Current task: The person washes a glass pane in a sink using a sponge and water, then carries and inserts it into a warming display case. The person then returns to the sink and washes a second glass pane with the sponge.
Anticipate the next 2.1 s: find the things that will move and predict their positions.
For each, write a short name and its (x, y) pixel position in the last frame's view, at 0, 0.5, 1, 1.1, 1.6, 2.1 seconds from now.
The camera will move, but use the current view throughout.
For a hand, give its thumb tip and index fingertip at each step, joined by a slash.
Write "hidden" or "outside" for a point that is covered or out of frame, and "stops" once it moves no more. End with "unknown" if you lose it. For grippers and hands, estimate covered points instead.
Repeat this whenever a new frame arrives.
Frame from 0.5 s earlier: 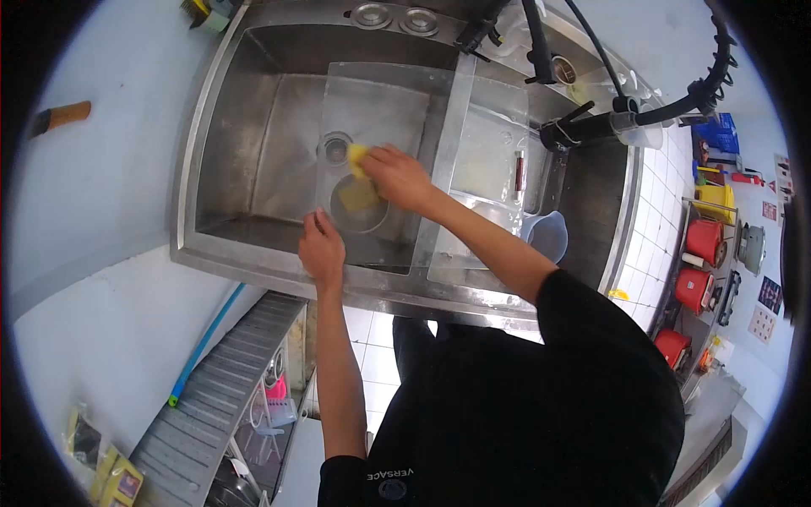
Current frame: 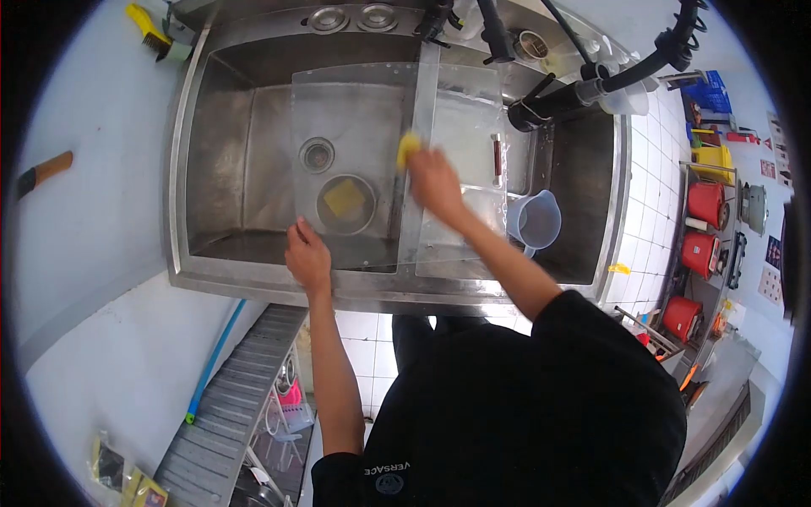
clear glass pane with handle: (402, 165) (401, 166) (413, 174) (412, 172) (460, 184) (578, 208)
yellow sponge: (409, 150) (432, 214) (518, 178) (505, 167) (548, 168) (683, 230)
left hand: (303, 220)/(304, 228) (302, 220)/(301, 225) (304, 220)/(304, 227) (304, 220)/(303, 229) (344, 231)/(335, 247) (477, 240)/(457, 255)
right hand: (423, 174)/(414, 163) (445, 233)/(438, 223) (526, 165)/(525, 165) (504, 149)/(501, 157) (537, 167)/(536, 170) (673, 235)/(674, 221)

